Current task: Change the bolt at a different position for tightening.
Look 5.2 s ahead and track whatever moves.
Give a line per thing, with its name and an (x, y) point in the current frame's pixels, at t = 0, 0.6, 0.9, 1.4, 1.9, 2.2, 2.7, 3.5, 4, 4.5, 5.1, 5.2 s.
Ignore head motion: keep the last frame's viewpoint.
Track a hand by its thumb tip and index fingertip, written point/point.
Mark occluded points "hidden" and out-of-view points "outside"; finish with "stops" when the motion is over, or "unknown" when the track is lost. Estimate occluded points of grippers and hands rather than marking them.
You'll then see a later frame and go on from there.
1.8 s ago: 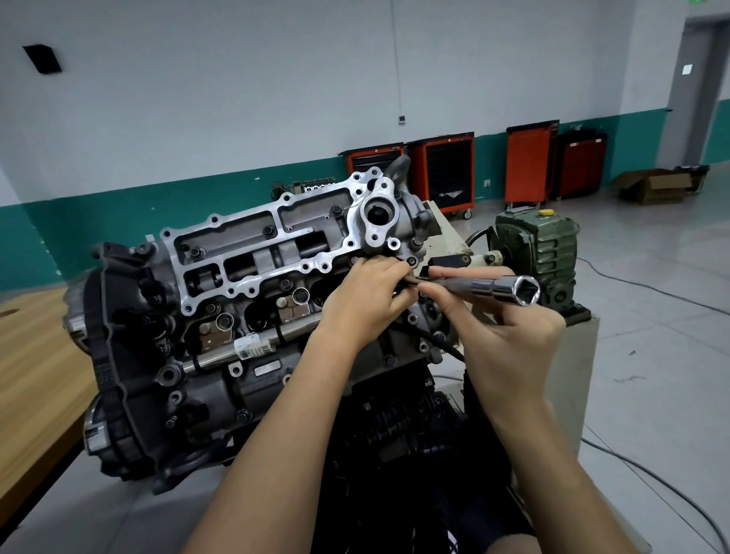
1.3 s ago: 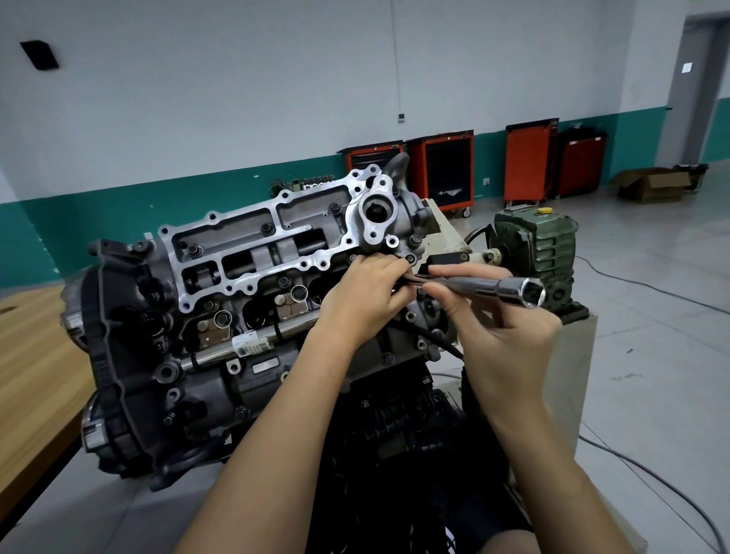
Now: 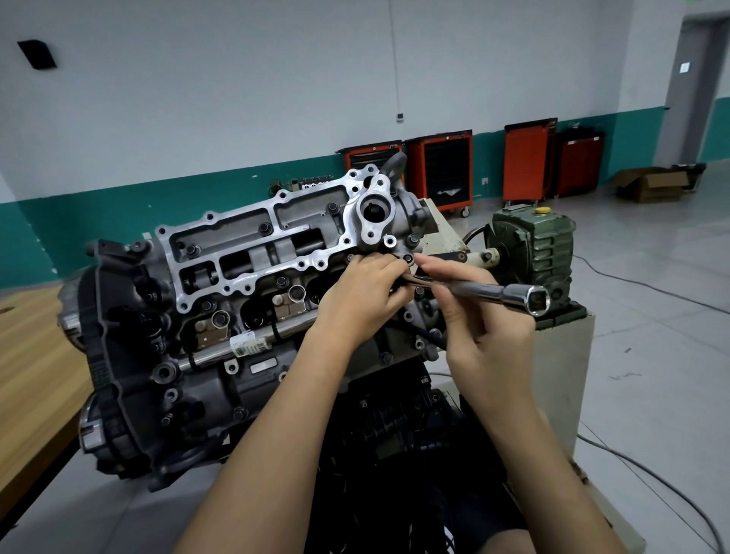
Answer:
right hand: (440, 286)/(431, 269) (434, 282)/(441, 270) (438, 282)/(442, 270) (434, 282)/(441, 270) (430, 286)/(429, 267) (428, 285)/(438, 270) (428, 288)/(426, 272) (428, 289)/(427, 272) (426, 292)/(420, 275) (432, 281)/(435, 268) stops

